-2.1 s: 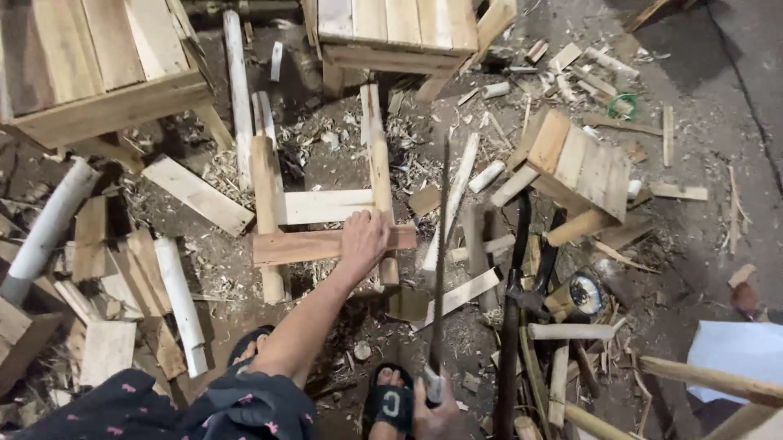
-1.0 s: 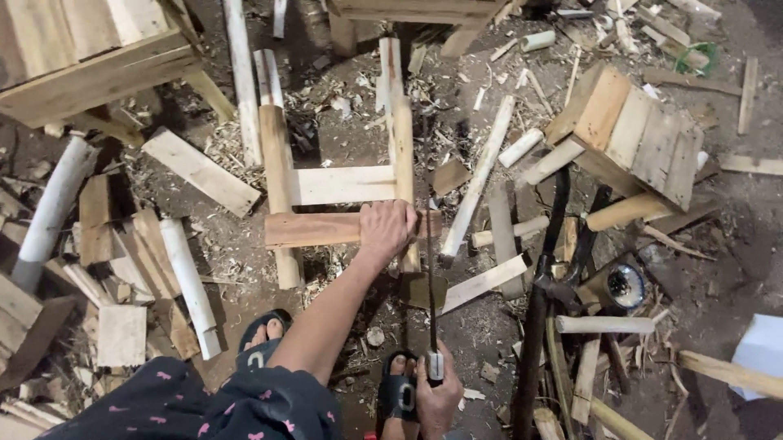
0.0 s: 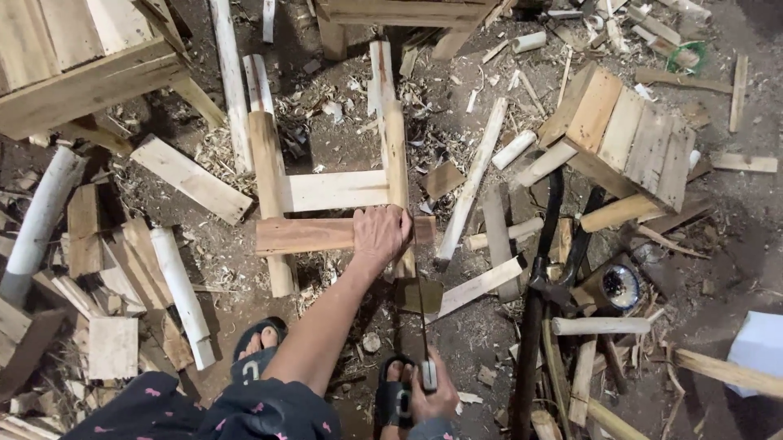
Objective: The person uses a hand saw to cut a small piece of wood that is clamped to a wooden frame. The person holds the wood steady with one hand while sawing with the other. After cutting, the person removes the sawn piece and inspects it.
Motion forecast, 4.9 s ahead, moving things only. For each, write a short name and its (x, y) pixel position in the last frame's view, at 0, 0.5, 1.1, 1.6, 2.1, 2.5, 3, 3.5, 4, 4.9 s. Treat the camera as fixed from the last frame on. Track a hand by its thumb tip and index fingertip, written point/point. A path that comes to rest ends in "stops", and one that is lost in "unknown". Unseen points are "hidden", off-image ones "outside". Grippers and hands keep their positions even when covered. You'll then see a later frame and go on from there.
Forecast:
hand saw: (422, 306) (421, 280) (425, 299) (424, 288) (427, 256) (421, 258) (421, 300) (426, 298) (419, 299) (417, 301)
left hand: (408, 215)/(394, 223) (407, 217)/(397, 221) (409, 217)/(397, 224) (411, 215)/(399, 221) (415, 214)/(404, 222) (409, 214)/(398, 221) (406, 216)/(397, 222) (411, 253)/(401, 214) (402, 246)/(389, 214) (395, 209)/(385, 233)
right hand: (415, 366)/(431, 345) (415, 344)/(428, 327) (417, 361)/(432, 343) (413, 355)/(429, 336) (417, 330)/(431, 314) (411, 335)/(426, 317) (411, 358)/(431, 344) (420, 370)/(434, 353) (409, 366)/(430, 346) (408, 369)/(427, 347)

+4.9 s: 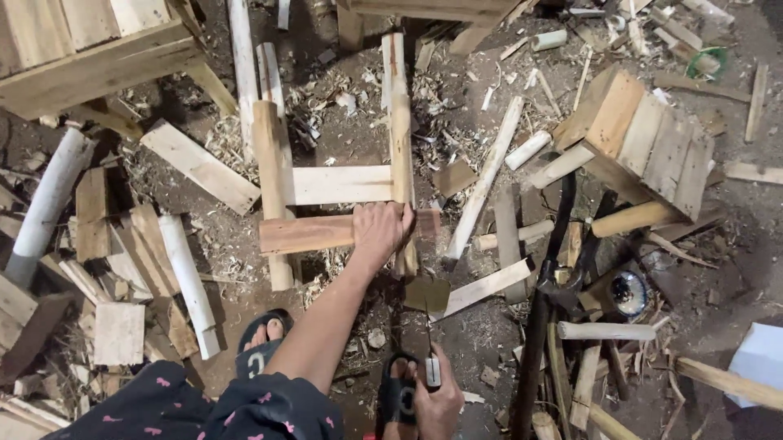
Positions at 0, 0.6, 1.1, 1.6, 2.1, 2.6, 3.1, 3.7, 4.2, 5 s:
hand saw: (426, 299) (430, 261) (424, 277) (423, 275) (420, 256) (426, 293) (429, 279) (426, 282) (428, 294) (425, 281)
right hand: (415, 366)/(434, 345) (420, 344)/(436, 326) (418, 354)/(437, 332) (416, 344)/(433, 323) (412, 333)/(424, 317) (417, 358)/(428, 348) (420, 351)/(436, 336) (418, 357)/(439, 336) (420, 362)/(437, 342) (418, 352)/(436, 331)

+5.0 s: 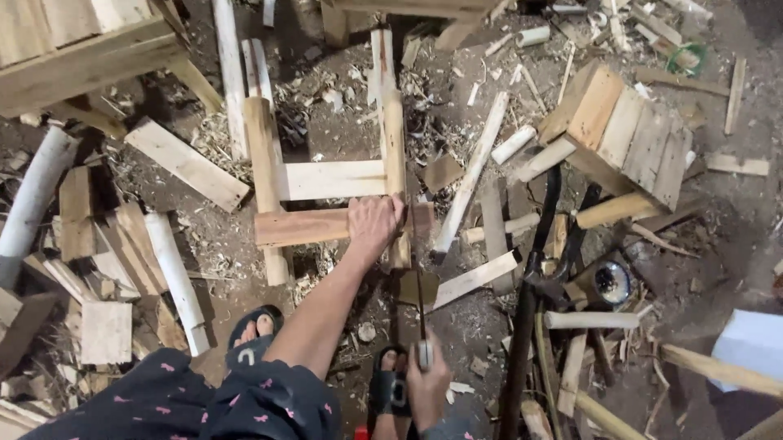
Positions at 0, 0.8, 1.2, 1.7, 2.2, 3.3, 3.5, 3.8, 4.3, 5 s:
hand saw: (417, 275) (423, 248) (415, 229) (423, 243) (421, 231) (417, 238) (421, 259) (425, 285) (434, 253) (416, 241)
wooden frame with reddish cross plank: (330, 188) (337, 190) (332, 189) (338, 191) (339, 189) (333, 190) (337, 185) (341, 188) (347, 187) (329, 190)
left hand: (399, 199)/(389, 223) (399, 201)/(390, 222) (400, 200)/(387, 224) (398, 205)/(388, 213) (401, 199)/(391, 222) (398, 198)/(389, 223) (402, 199)/(391, 218) (405, 201)/(395, 211) (408, 202)/(399, 220) (397, 207)/(385, 208)
right hand: (411, 345)/(429, 324) (409, 324)/(422, 307) (404, 314)/(419, 295) (414, 317)/(426, 296) (414, 318)/(426, 298) (409, 322)/(424, 301) (413, 331)/(426, 311) (414, 351)/(432, 329) (426, 320)/(436, 301) (410, 312)/(426, 291)

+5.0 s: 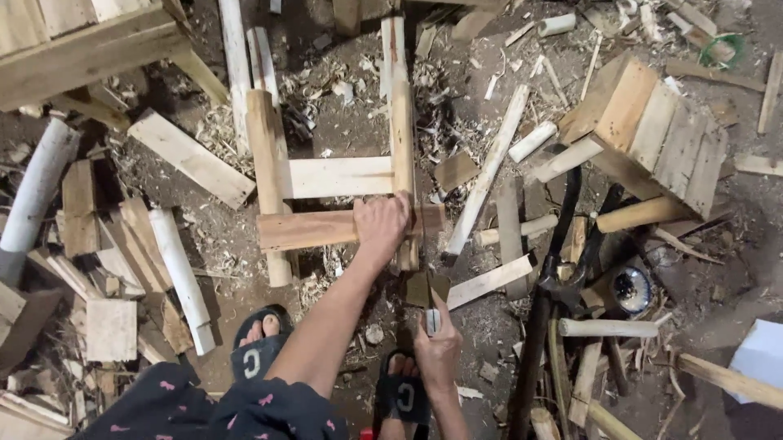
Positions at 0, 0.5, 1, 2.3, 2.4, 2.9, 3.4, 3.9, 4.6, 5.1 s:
hand saw: (426, 242) (426, 268) (428, 293) (433, 295) (426, 240) (425, 236) (426, 264) (431, 309) (437, 305) (433, 276)
left hand: (406, 205)/(393, 205) (401, 203)/(391, 204) (399, 201)/(391, 191) (403, 196)/(393, 203) (401, 194)/(394, 213) (400, 197)/(392, 209) (401, 196)/(392, 212) (404, 192)/(398, 222) (402, 197)/(395, 208) (402, 201)/(396, 206)
right hand: (418, 316)/(435, 294) (413, 348)/(434, 320) (420, 365)/(438, 340) (423, 362)/(440, 336) (419, 324)/(438, 294) (419, 322)/(435, 292) (420, 346)/(439, 315) (423, 382)/(449, 352) (433, 392)/(449, 362) (433, 367)/(454, 339)

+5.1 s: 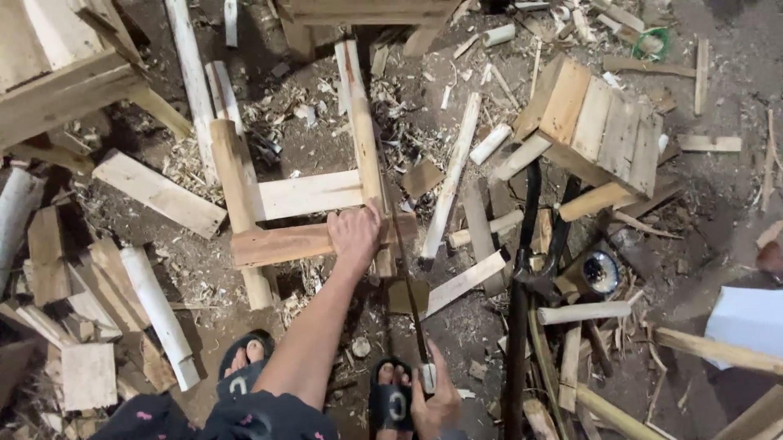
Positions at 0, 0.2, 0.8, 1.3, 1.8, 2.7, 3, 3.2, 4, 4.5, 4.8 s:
hand saw: (407, 281) (406, 277) (413, 305) (402, 264) (399, 252) (404, 261) (407, 252) (409, 284) (402, 242) (407, 246) (411, 251)
left hand: (371, 211)/(366, 217) (374, 209)/(367, 221) (373, 209)/(364, 209) (375, 205)/(366, 225) (370, 203)/(365, 227) (370, 202)/(371, 226) (366, 211)/(368, 204) (366, 213)/(363, 198) (371, 212)/(366, 201) (369, 212)/(368, 203) (379, 208)/(373, 218)
right hand: (416, 370)/(433, 340) (408, 363)/(423, 341) (415, 378)/(427, 349) (405, 338)/(414, 311) (404, 334)/(412, 309) (408, 339)/(418, 308) (408, 323)/(422, 296) (409, 344)/(424, 317) (408, 320)/(421, 295) (412, 328)/(425, 304) (416, 326)/(433, 303)

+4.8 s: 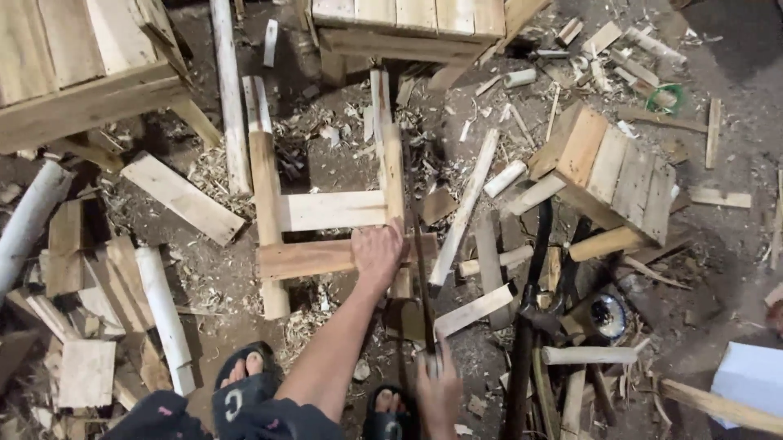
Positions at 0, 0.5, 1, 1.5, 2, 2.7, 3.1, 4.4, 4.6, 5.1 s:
hand saw: (422, 279) (425, 289) (419, 285) (413, 298) (412, 301) (415, 296) (413, 291) (409, 270) (417, 324) (416, 318)
left hand: (394, 232)/(387, 242) (398, 230)/(390, 237) (389, 227)/(382, 241) (382, 232)/(375, 243) (388, 229)/(375, 234) (392, 227)/(380, 254) (387, 231)/(378, 235) (383, 229)/(376, 230) (384, 229)/(378, 231) (385, 230)/(378, 237)
right hand: (421, 356)/(439, 333) (421, 364)/(436, 340) (416, 363)/(435, 337) (410, 375)/(432, 346) (415, 390)/(427, 350) (414, 388)/(441, 350) (408, 380)/(425, 352) (402, 352)/(418, 323) (416, 401)/(425, 374) (416, 396)/(426, 371)

